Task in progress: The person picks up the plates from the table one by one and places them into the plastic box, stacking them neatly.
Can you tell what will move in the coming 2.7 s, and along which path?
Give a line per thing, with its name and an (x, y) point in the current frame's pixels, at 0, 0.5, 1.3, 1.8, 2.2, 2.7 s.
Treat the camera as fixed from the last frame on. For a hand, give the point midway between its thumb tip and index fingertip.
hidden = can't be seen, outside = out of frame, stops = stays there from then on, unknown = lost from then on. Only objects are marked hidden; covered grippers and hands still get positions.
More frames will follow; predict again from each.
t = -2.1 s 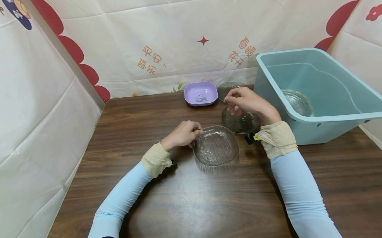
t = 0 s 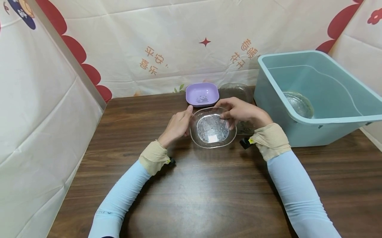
clear textured square plate: (213, 127) (221, 117) (231, 105) (237, 97) (247, 88) hidden
right hand: (223, 113) (232, 102) (243, 88) (250, 79) (265, 68) unknown

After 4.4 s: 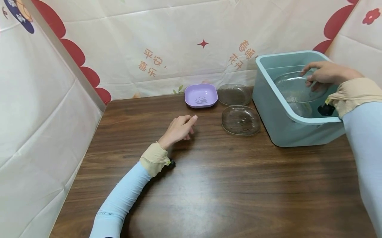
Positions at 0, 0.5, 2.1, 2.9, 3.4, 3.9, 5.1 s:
clear textured square plate: (300, 87) (299, 101) (295, 105) stops
right hand: (313, 76) (301, 93) unknown

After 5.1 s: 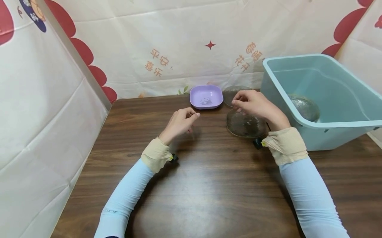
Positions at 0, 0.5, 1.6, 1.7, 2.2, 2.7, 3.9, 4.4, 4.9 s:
purple panda plate: (207, 97) (207, 97) (206, 98) (206, 98) (202, 97) (201, 96) (211, 113) (215, 113) (214, 111)
left hand: (204, 116) (200, 97) (200, 103) (200, 102) (195, 102) (191, 100) (197, 117) (200, 115) (200, 113)

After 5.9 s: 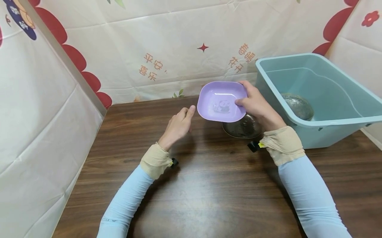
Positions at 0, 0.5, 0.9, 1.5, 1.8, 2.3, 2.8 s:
purple panda plate: (223, 101) (226, 98) (228, 97) (233, 92) (234, 86) (255, 74) (290, 61)
left hand: (200, 110) (204, 113) (204, 114) (206, 116) stops
right hand: (241, 94) (245, 90) (246, 88) (253, 84) (255, 76) (276, 63) (313, 51)

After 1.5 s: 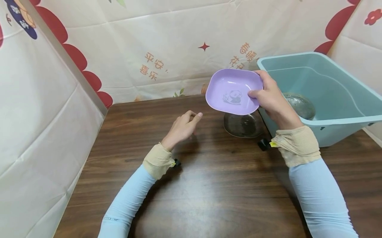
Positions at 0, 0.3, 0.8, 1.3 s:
purple panda plate: (235, 91) (235, 85) (257, 73) (293, 60)
right hand: (255, 83) (257, 75) (278, 62) (316, 50)

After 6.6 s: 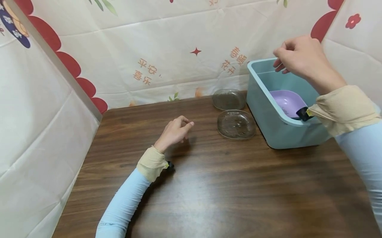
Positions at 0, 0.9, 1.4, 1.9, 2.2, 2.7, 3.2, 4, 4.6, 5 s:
left hand: (198, 123) (194, 118) (189, 115) (190, 116) (192, 117) (205, 119) (215, 102) (219, 101) (213, 102) (211, 101)
right hand: (283, 55) (228, 89) (218, 106) (224, 104) (228, 98) (234, 95) stops

